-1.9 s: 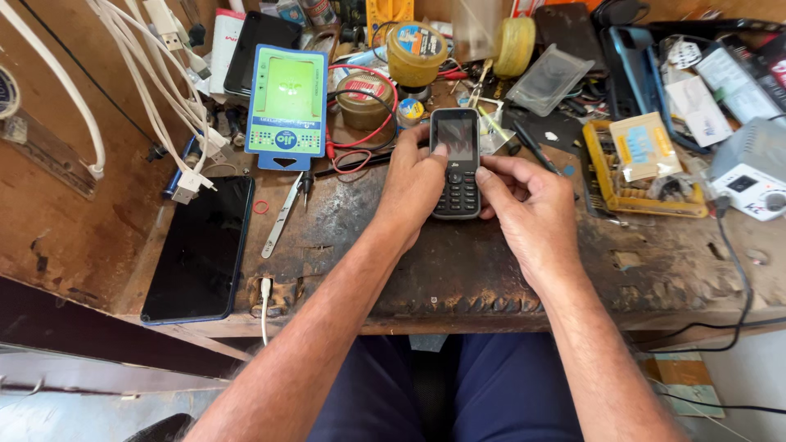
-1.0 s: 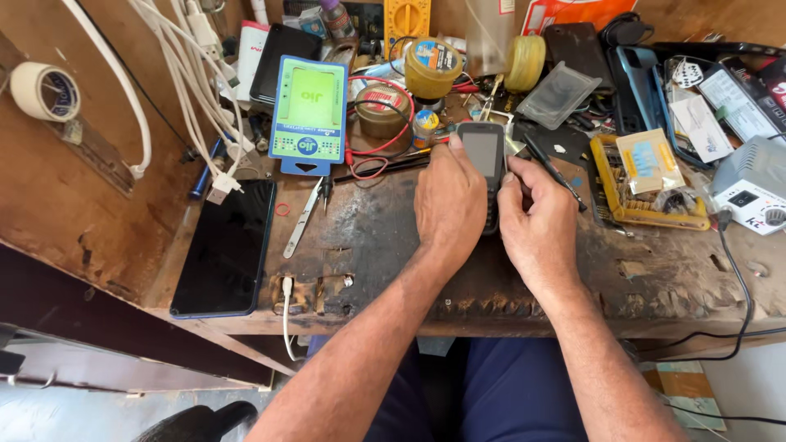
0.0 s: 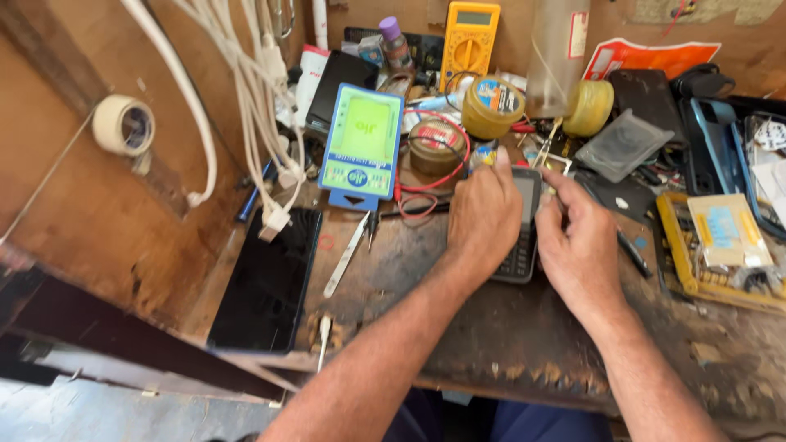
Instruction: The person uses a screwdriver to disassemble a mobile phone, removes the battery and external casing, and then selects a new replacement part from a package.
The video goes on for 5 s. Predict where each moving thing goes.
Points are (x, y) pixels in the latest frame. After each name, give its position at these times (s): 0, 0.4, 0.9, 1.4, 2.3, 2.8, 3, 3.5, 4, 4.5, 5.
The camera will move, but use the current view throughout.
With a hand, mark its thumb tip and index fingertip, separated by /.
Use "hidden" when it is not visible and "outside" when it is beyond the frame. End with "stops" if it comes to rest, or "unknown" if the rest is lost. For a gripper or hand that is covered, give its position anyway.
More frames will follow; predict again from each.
black keypad phone: (521, 226) (515, 229) (519, 230) (527, 247) (556, 238) (562, 245) (567, 252) (562, 266) (564, 272) (574, 266) (564, 241)
translucent grey phone case: (526, 228) (520, 226) (525, 230) (532, 252) (564, 249) (566, 256) (569, 263) (567, 279) (569, 287) (587, 290) (578, 298)
left hand: (503, 150)/(501, 190) (509, 150)/(501, 186) (515, 152)/(511, 188) (531, 161)/(524, 197) (552, 180)/(537, 217) (575, 188)/(544, 224) (577, 193)/(550, 223) (568, 203)/(544, 245) (577, 217)/(541, 252) (609, 297)/(580, 228) (614, 256)/(578, 187)
right hand: (547, 200)/(541, 175) (549, 190)/(541, 180) (555, 189)/(545, 181) (569, 207)/(548, 201) (596, 225)/(574, 205) (614, 218)/(598, 217) (618, 221)/(601, 224) (609, 232)/(591, 223) (611, 234)/(585, 218) (616, 240)/(596, 231) (594, 261)/(578, 260)

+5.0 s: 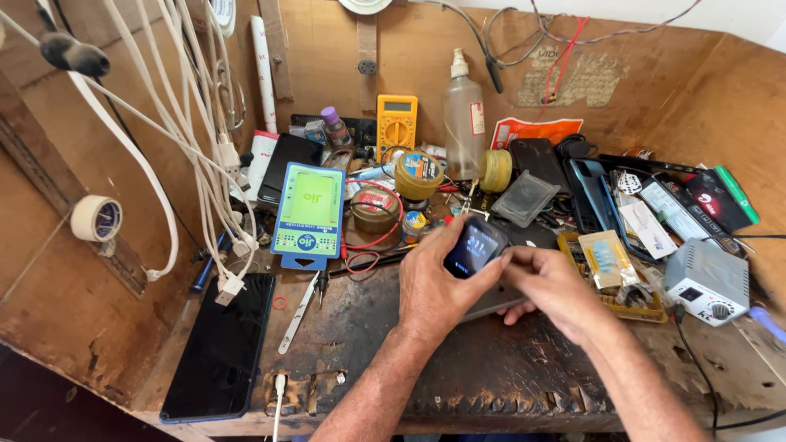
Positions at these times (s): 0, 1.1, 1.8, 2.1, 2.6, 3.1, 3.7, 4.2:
black keypad phone: (469, 255) (465, 276) (468, 253) (469, 246) (466, 255) (455, 253) stops
translucent grey phone case: (494, 298) (564, 225) (545, 243) (551, 240) stops
black phone back cover: hidden hidden hidden hidden (467, 255) (455, 253) stops
left hand: (504, 259)/(469, 213) (460, 254)/(460, 250) (471, 274)/(461, 226) (470, 268)/(460, 230) (454, 233)/(474, 241) (435, 217)/(458, 224) (470, 232)/(467, 225) (469, 218)/(471, 230)
right hand: (500, 267)/(489, 270) (546, 261)/(593, 230) (530, 271)/(558, 236) (480, 291)/(497, 272) (473, 294)/(494, 274) (477, 289)/(501, 272) (457, 298)/(484, 284) (453, 292)/(489, 288)

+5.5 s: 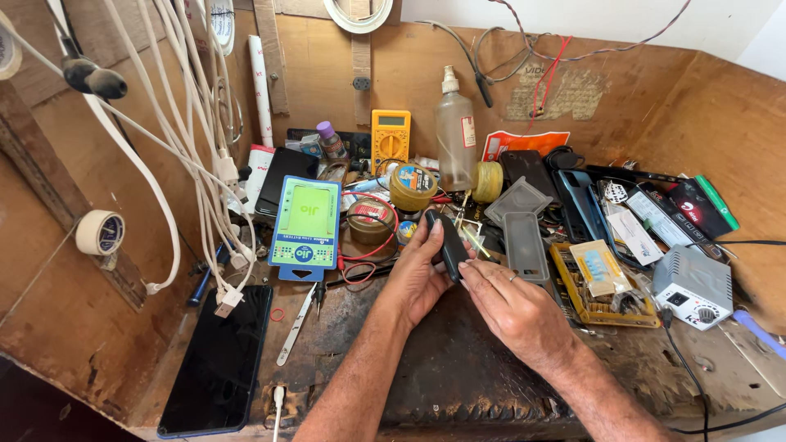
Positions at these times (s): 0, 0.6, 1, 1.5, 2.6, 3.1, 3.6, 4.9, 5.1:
black keypad phone: (447, 244) (454, 243) (459, 243) (464, 248) (466, 248) (467, 250) stops
black phone back cover: (450, 244) (456, 243) (461, 243) (466, 248) (468, 248) (469, 250) (468, 251) stops
left hand: (437, 223)/(446, 213) (456, 236)/(438, 213) (465, 248)/(443, 209) (472, 259)/(445, 209) stops
right hand: (475, 289)/(468, 265) (470, 275)/(474, 236) (483, 275)/(484, 237) (479, 245)/(481, 218) (470, 244)/(463, 214) (470, 243)/(462, 208) (470, 235)/(465, 213) (482, 247)/(483, 231) (480, 294)/(484, 263)

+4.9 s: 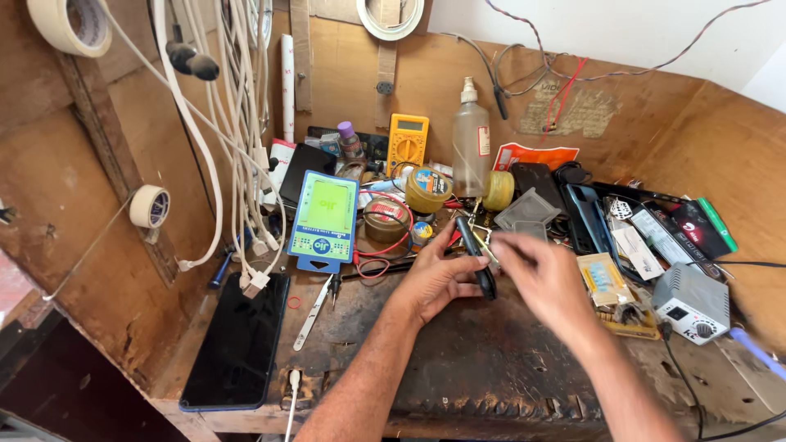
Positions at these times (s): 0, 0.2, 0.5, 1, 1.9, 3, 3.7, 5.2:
black keypad phone: (476, 258) (477, 257) (479, 256) (482, 263) (470, 267) (469, 266) (463, 265) (470, 257)
black phone back cover: (479, 258) (479, 258) (482, 256) (507, 257) (549, 263) (556, 256) stops
yellow screwdriver: hidden (492, 247) (492, 247) (492, 247) (492, 247) hidden hidden (538, 220)
left hand: (480, 263)/(458, 219) (483, 262)/(460, 221) (482, 258)/(465, 221) (489, 268)/(474, 219) (472, 251)/(480, 244) (448, 237)/(475, 230) (448, 236)/(467, 218) (472, 237)/(482, 238)
right hand: (497, 249)/(498, 235) (494, 295)/(498, 266) (498, 287)/(500, 262) (532, 267)/(523, 255) (529, 280)/(574, 265) (501, 262)/(496, 254) (481, 248)/(482, 254) (558, 208)/(559, 203)

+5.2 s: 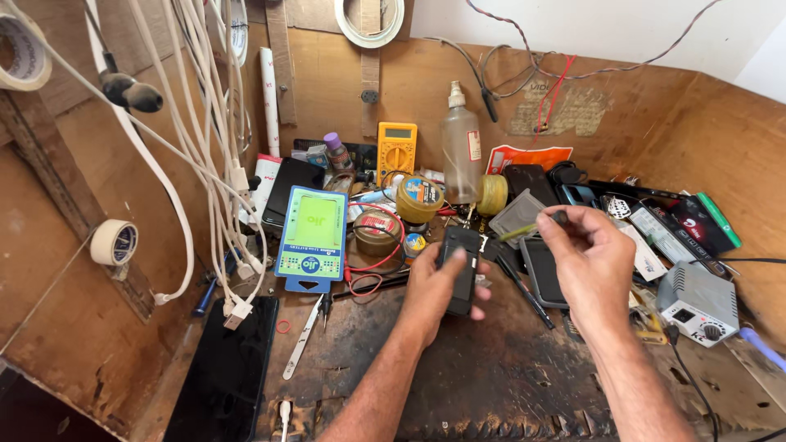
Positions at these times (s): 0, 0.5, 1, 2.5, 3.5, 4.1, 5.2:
black keypad phone: (459, 270) (464, 275) (465, 281) (460, 274) (462, 315) (462, 334) (478, 308)
black phone battery: (459, 277) (462, 279) (462, 286) (474, 282) hidden (541, 265) (541, 265)
yellow screwdriver: (526, 230) (516, 227) (510, 236) (520, 259) hidden hidden (535, 306)
blue and green Jio battery package: (313, 237) (313, 237) (313, 237) (313, 237) (313, 237) (316, 247) (496, 283)
left hand: (460, 250)/(470, 249) (444, 240)/(476, 253) (448, 244)/(481, 260) (446, 246)/(468, 261) (448, 281)/(441, 278) (321, 256)/(269, 210) (457, 273)/(418, 256)
right hand: (546, 217)/(546, 211) (524, 213)/(535, 190) (518, 216)/(521, 200) (487, 258)/(501, 253) (481, 276)/(473, 253) (484, 312)/(483, 295) (547, 280)/(541, 266)

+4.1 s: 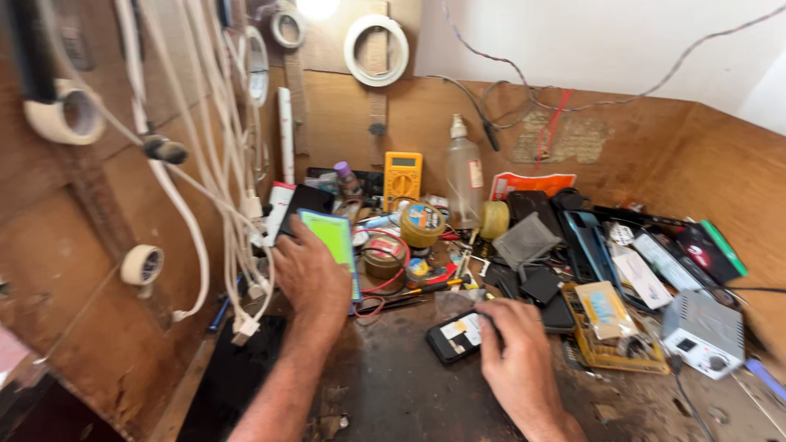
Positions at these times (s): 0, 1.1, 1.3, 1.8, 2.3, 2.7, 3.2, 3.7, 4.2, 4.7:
black keypad phone: (459, 336) (474, 311) stops
blue and green Jio battery package: (329, 252) (492, 293) (474, 287) (441, 252) (453, 264) (435, 268) (395, 269) (427, 278) (424, 278) (415, 274)
clear plastic blister tray: (524, 242) (524, 242) (524, 242) (525, 217) (505, 177) (462, 213) (412, 233) (446, 233) (437, 236) (477, 220)
small clear plastic wrapper: (452, 302) (452, 302) (452, 302) (452, 302) (457, 288) (461, 277) (466, 263) (469, 264) hidden hidden
left hand: (334, 262)/(289, 218) (459, 282)/(423, 265) (453, 288)/(445, 284) (420, 265)/(417, 250) (432, 270)/(433, 257) (425, 266)/(418, 254) (380, 266)/(371, 259) (419, 273)/(407, 264) (415, 271)/(408, 270) (401, 268)/(386, 253)
right hand: (483, 320)/(482, 303) (544, 292)/(539, 280) (566, 236)/(577, 227) (521, 245)/(548, 223) (525, 215)/(523, 193) (476, 244)/(477, 218) (467, 270)/(468, 266) (458, 260)/(477, 232) (429, 276)/(463, 241) (492, 239)/(500, 222)

